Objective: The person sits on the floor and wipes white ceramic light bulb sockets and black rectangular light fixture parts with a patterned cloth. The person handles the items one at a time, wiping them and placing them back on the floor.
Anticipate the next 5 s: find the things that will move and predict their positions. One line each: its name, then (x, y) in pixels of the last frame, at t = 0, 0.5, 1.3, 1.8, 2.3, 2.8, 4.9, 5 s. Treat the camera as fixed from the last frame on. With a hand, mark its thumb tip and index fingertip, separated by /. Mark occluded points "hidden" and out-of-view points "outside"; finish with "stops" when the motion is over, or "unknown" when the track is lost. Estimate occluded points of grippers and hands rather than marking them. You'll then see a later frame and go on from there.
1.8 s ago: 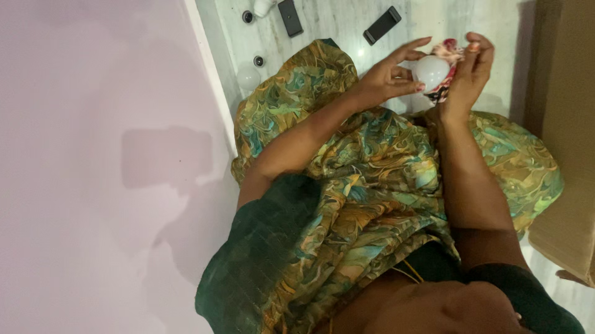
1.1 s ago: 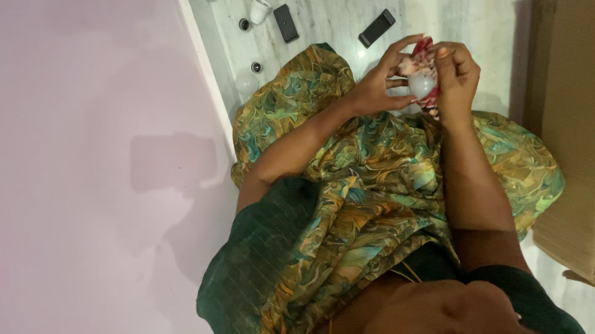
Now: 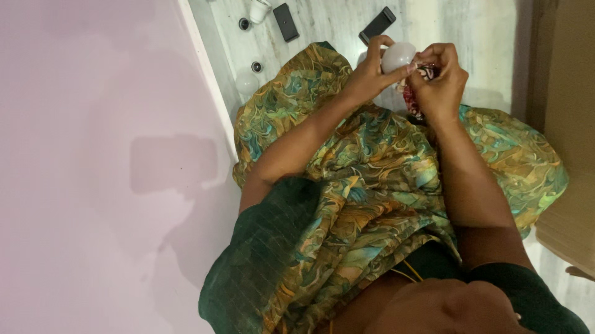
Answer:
red patterned cloth: (416, 88) (422, 76) (394, 98) (412, 67) (405, 90) (398, 95) hidden hidden
white round light bulb: (399, 59) (408, 67) (401, 57) (388, 66) (404, 51) (400, 55) hidden hidden
left hand: (411, 68)/(394, 38) (413, 90)/(417, 44) (403, 62)/(415, 33) (394, 53)/(384, 62) (390, 63)/(393, 7) (393, 78)/(411, 35) unknown
right hand: (411, 65)/(425, 55) (414, 73)/(441, 38) (388, 91)/(387, 69) (407, 80)/(398, 72) (397, 79)/(400, 56) (390, 83)/(392, 63) (458, 87)/(486, 60) (468, 108)/(493, 86)

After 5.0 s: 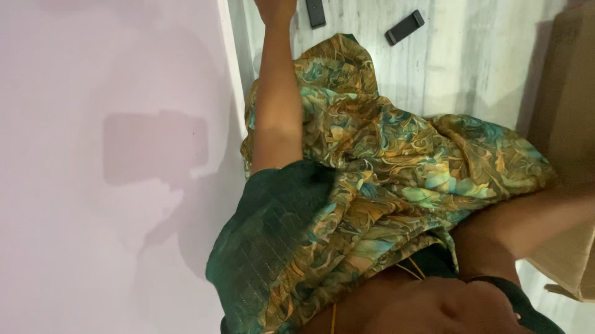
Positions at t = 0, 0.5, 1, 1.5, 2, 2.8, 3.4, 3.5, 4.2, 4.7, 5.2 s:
red patterned cloth: hidden hidden (479, 59) (428, 39) (442, 74) (443, 63) (426, 81) (424, 76) (435, 79) (449, 64) (447, 65)
white bulb socket housing: hidden hidden (351, 4) (418, 50) (453, 47) (425, 33) (434, 51) (435, 56) (446, 60) (453, 52) (455, 51)
right hand: (482, 118)/(507, 100) (491, 120)/(511, 108) (490, 57)/(531, 31) (410, 70)/(425, 40) (446, 57)/(434, 51) (443, 64)/(449, 48) (422, 78)/(421, 62) (418, 79)/(420, 66) (429, 68)/(433, 52) (443, 61)/(456, 41) (440, 64)/(454, 41)

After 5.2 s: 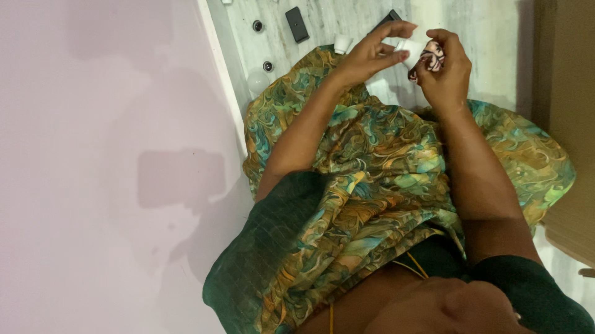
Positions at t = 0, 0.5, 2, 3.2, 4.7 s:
red patterned cloth: (430, 59) (431, 60) (592, 42) (419, 80) (420, 76)
white bulb socket housing: (410, 52) (398, 35) hidden hidden hidden
white bulb socket housing: (343, 44) (343, 44) (375, 59) (419, 41) (412, 58)
left hand: (405, 59)/(411, 34) (396, 50)/(400, 23) (381, 56)/(374, 50) (402, 42)/(415, 41) (411, 62)/(417, 43)
right hand: (423, 60)/(432, 35) (432, 59)/(436, 36) (594, 68)/outside (410, 67)/(409, 64) (415, 64)/(423, 52)

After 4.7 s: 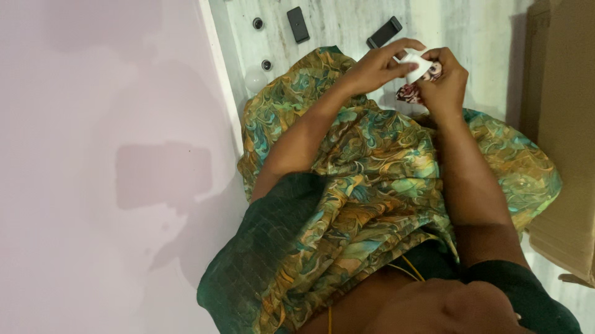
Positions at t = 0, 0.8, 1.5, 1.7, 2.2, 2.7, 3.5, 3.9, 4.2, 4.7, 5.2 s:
red patterned cloth: (420, 83) (421, 75) (424, 77) (425, 75) (423, 79) (413, 99) (421, 89) (463, 67) (594, 95) (574, 64) (483, 52)
white bulb socket housing: (415, 65) (405, 60) (412, 65) (414, 63) (412, 65) (415, 75) (404, 45) (475, 25) hidden hidden hidden
white bulb socket housing: outside outside outside outside outside outside outside outside outside outside (395, 22)
left hand: (412, 69)/(419, 51) (410, 64)/(415, 49) (407, 69)/(417, 51) (407, 71)/(415, 50) (406, 65)/(416, 46) (405, 81)/(419, 62) (399, 56)/(404, 28) (389, 56)/(383, 19) outside outside (376, 38)/(379, 17)
right hand: (416, 72)/(424, 60) (413, 69)/(430, 52) (412, 69)/(430, 46) (413, 67)/(433, 44) (418, 71)/(434, 47) (412, 75)/(423, 51) (417, 76)/(421, 57) (466, 51)/(478, 39) (580, 70)/(577, 77) outside (501, 34)/(505, 26)

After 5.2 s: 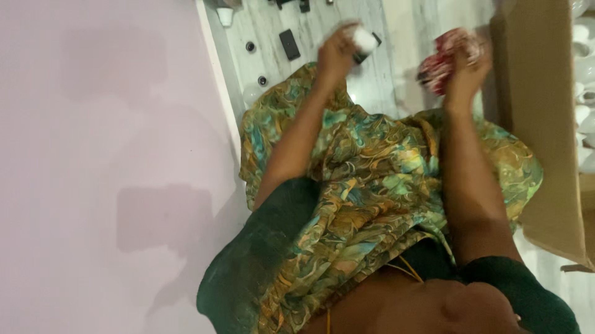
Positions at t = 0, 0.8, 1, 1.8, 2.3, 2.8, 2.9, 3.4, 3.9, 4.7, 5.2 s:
red patterned cloth: (448, 59) (393, 72) (405, 87) (406, 85) (427, 66) (399, 85) (399, 84) (394, 86) (395, 81) (416, 79) (458, 64)
white bulb socket housing: (363, 39) (386, 76) (396, 71) (374, 62) (373, 70) (376, 78) (378, 83) (380, 85) (383, 75) (371, 61) (460, 43)
left hand: (352, 55)/(352, 37) (381, 82)/(384, 48) (385, 81)/(392, 58) (370, 63)/(371, 62) (379, 73)/(376, 58) (380, 91)/(385, 60) (381, 95)/(384, 69) (381, 91)/(384, 74) (378, 74)/(381, 60) (366, 70)/(366, 44) (382, 76)/(381, 47)
right hand: (461, 43)/(463, 36) (379, 90)/(401, 60) (389, 87)/(394, 73) (404, 77)/(403, 74) (425, 54)/(429, 46) (398, 82)/(394, 72) (392, 84)/(400, 68) (392, 88)/(388, 61) (392, 80)/(393, 55) (422, 68)/(415, 66) (429, 66)/(442, 53)

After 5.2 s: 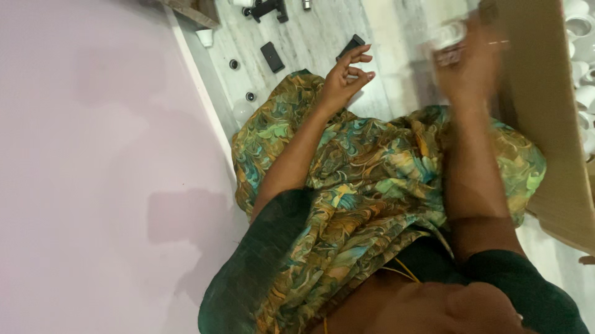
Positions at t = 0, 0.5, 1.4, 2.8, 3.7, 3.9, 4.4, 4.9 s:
red patterned cloth: (450, 56) (577, 33) (412, 53) (392, 81) (391, 73) (391, 78) (394, 75) (395, 73)
white bulb socket housing: hidden hidden outside (369, 51) (373, 82) (374, 82) (379, 75) (379, 73)
left hand: (371, 77)/(367, 48) (353, 57)/(345, 43) (344, 2)/outside (356, 58)/(361, 52) (376, 76)/(375, 83) (379, 89)/(379, 73) (373, 75)/(372, 66) (375, 85)/(375, 60)
right hand: (419, 61)/(432, 46) (564, 41)/(573, 27) (401, 49)/(412, 36) (391, 76)/(385, 71) (385, 83)/(384, 55) (383, 84)/(379, 59) (384, 81)/(383, 52) (384, 83)/(384, 51)

